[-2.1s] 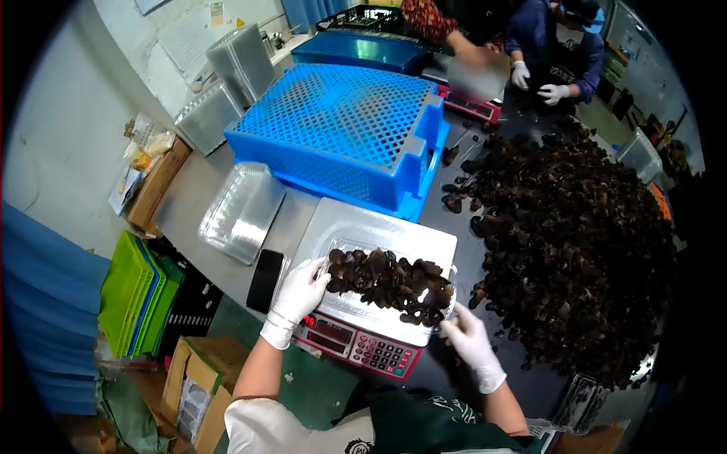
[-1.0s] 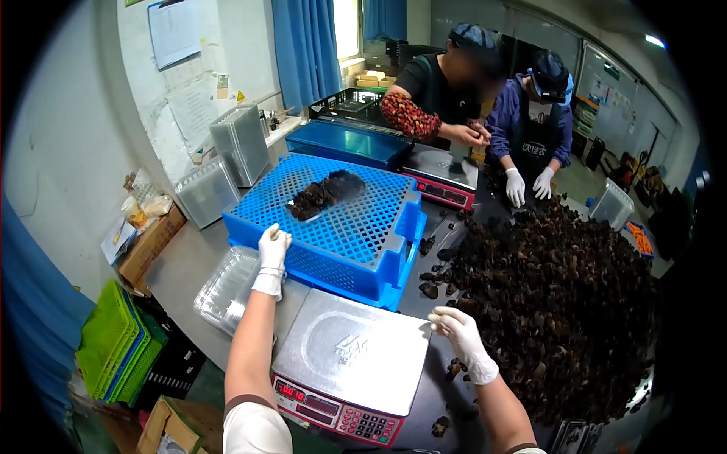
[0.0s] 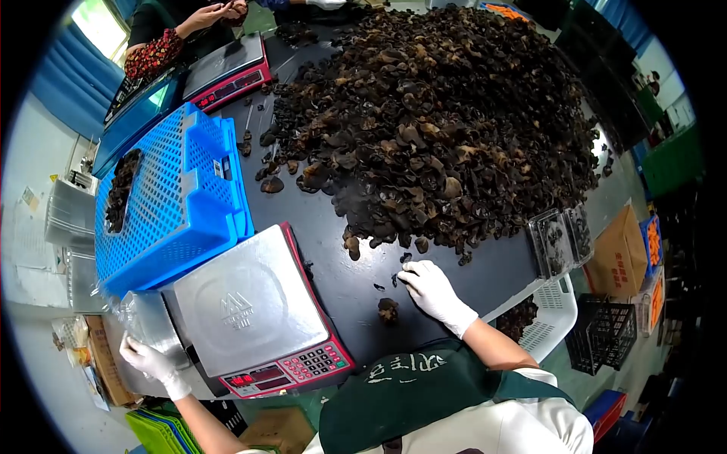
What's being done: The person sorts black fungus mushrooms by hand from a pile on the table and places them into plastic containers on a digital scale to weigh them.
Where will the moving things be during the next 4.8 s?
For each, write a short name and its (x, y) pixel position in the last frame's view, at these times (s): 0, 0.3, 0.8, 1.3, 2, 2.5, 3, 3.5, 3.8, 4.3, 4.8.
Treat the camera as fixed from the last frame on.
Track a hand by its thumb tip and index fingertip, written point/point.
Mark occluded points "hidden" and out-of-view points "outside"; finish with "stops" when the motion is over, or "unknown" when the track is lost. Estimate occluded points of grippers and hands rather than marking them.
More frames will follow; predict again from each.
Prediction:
clear plastic tray: (148, 321) (244, 311) stops
small handful of black fungus: (387, 310) (386, 310) (410, 296) (443, 292) (336, 345) (380, 324) (375, 324) (381, 306) (354, 338) (228, 307) (228, 307)
left hand: (127, 339)/(126, 335) (246, 350)/(242, 341) (374, 272)/(363, 246) (381, 271)/(380, 254) (330, 335)/(339, 325) (375, 312)/(385, 303) (367, 311)/(376, 303) (388, 311)/(382, 298) (367, 338)/(363, 330) (354, 338)/(347, 308) (472, 355)/(481, 346)
right hand: (409, 284)/(402, 275) (394, 311)/(387, 301) (405, 299)/(400, 295) (459, 271)/(436, 279) (401, 265)/(395, 258) (389, 308)/(385, 299) (382, 304)/(381, 292) (387, 278)/(384, 275) (376, 292)/(377, 281) (479, 326)/(482, 322) (501, 302)/(506, 303)

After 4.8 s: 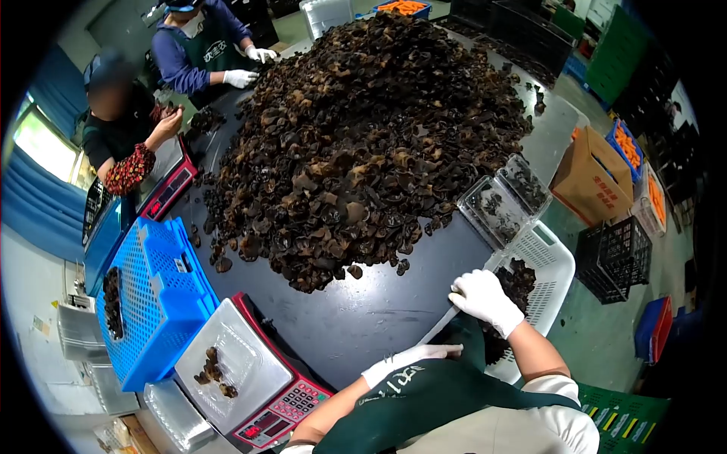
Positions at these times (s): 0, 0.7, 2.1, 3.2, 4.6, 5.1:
handful of black fungus: hidden (371, 279) (364, 327) (354, 336) (361, 338) (380, 328)
large black fungus piece: hidden hidden (372, 311) (367, 312) (367, 310) (448, 295)
left hand: (442, 355)/(452, 342) (335, 313)/(322, 295) (341, 349)/(335, 337) (338, 335)/(330, 326) (346, 360)/(339, 351) (351, 329)/(347, 328)
right hand: (451, 295)/(460, 293) (376, 313)/(363, 290) (431, 269)/(412, 274) (381, 315)/(377, 307) (376, 314)/(377, 305) (447, 289)/(434, 287)

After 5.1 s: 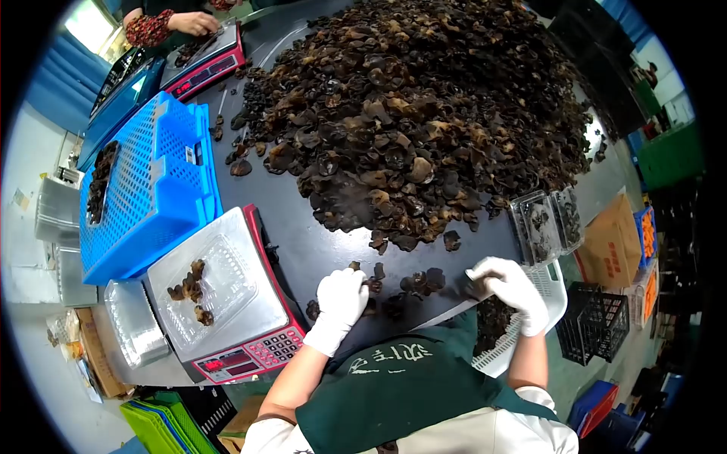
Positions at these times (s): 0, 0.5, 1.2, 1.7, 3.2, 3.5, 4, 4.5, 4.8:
handful of black fungus: (392, 295) (403, 296) (371, 302) (371, 302) (366, 298) (377, 304) (253, 312) (206, 291) (206, 291)
left hand: (365, 286)/(361, 283) (408, 287)/(414, 279) (327, 273)/(332, 259) (332, 306)/(315, 275) (326, 278)/(311, 251) (378, 304)/(371, 278) (224, 316)/(234, 293) (152, 315)/(157, 297) (147, 342)/(146, 320)
right hand: (485, 283)/(473, 276) (475, 289)/(474, 273) (371, 274)/(373, 257) (460, 273)/(461, 268) (406, 317)/(407, 266) (387, 323)/(387, 274) (263, 333)/(231, 288) (231, 291)/(209, 254) (402, 192)/(405, 170)

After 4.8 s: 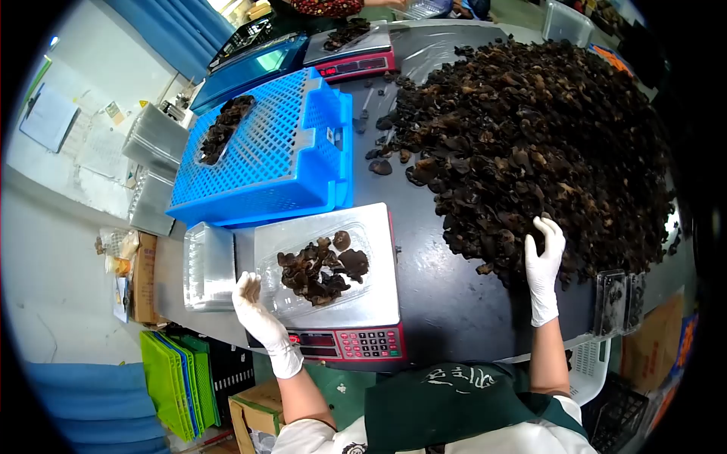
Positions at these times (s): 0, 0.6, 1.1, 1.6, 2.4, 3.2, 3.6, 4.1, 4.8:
clear plastic tray: (317, 268) (317, 268) (317, 268) (317, 268) (317, 268) (317, 268) (317, 268) (317, 268) (335, 274)
handful of black fungus: hidden (509, 289) (475, 316) (471, 320) (473, 320) (466, 324) (505, 306) (469, 295) (329, 277)
left hand: (239, 296)/(244, 275) (473, 310)/(482, 281) (444, 327)/(458, 308) (446, 345)/(448, 311) (455, 332)/(461, 304) (455, 331)/(469, 296) (461, 331)/(467, 306) (278, 281)/(268, 260) (294, 283)/(288, 260)
right hand: (528, 238)/(536, 220) (512, 320)/(517, 306) (492, 345)/(491, 337) (510, 312)/(515, 299) (482, 346)/(485, 330) (472, 332)/(466, 307) (518, 291)/(503, 284) (482, 275)/(460, 276) (344, 300)/(322, 258)

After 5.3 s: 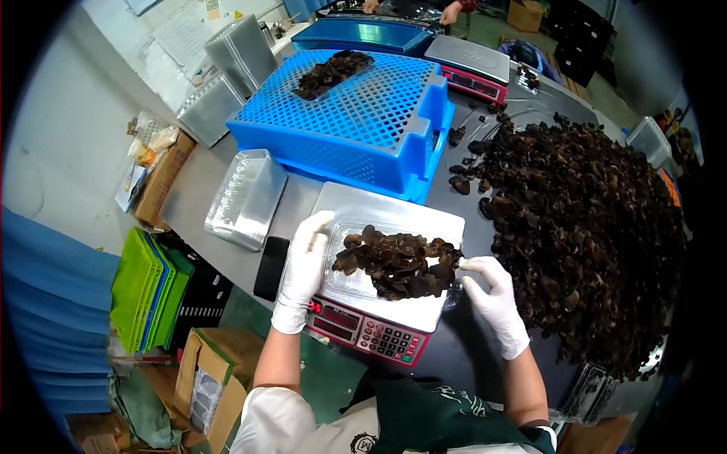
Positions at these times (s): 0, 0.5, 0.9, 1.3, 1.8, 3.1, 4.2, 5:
clear plastic tray: (395, 263) (395, 267) (394, 265) (401, 265) (404, 261) (399, 264) (413, 272) (408, 272)
left hand: (328, 236)/(329, 216) (381, 274)/(380, 268) (376, 282)/(381, 269) (409, 263)/(413, 241) (421, 254)/(422, 246) (404, 292)/(405, 237) (400, 306)/(403, 244) (329, 250)/(320, 218)
right hand: (463, 283)/(463, 267) (431, 306)/(442, 257) (445, 307)/(461, 265) (509, 307)/(514, 293) (502, 314)/(506, 302) (514, 333)/(519, 329) (485, 342)/(488, 337) (492, 297)/(500, 265)

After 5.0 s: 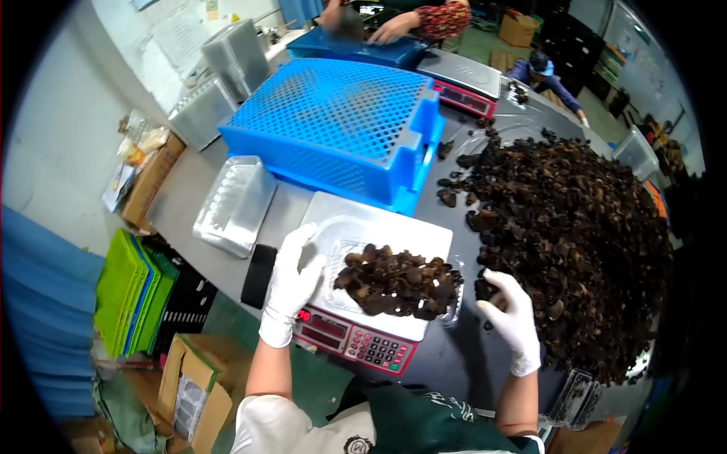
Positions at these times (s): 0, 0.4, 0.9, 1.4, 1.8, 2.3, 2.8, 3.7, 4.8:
clear plastic tray: (398, 283) (398, 283) (392, 199) (343, 122) (330, 88) stops
clear plastic tray: hidden hidden hidden hidden (234, 200) (241, 200) (353, 268) (383, 276) (383, 276)
handful of black fungus: hidden hidden hidden hidden hidden hidden (511, 300) (477, 340) (463, 353)
left hand: (320, 260)/(312, 228) (310, 276)/(304, 256) (323, 215)/(322, 196) (293, 146)/(288, 137) (254, 185)/(244, 175) (231, 194)/(234, 198) (325, 305)/(336, 291) (462, 360)/(475, 346) (456, 327)/(474, 306)
right hand: (479, 306)/(487, 276) (470, 325)/(472, 305) (459, 224)/(455, 206) (442, 207)/(435, 200) (493, 285)/(486, 279) (529, 342)/(526, 333) (505, 314)/(523, 294) (467, 374)/(476, 358) (475, 367)/(474, 367)

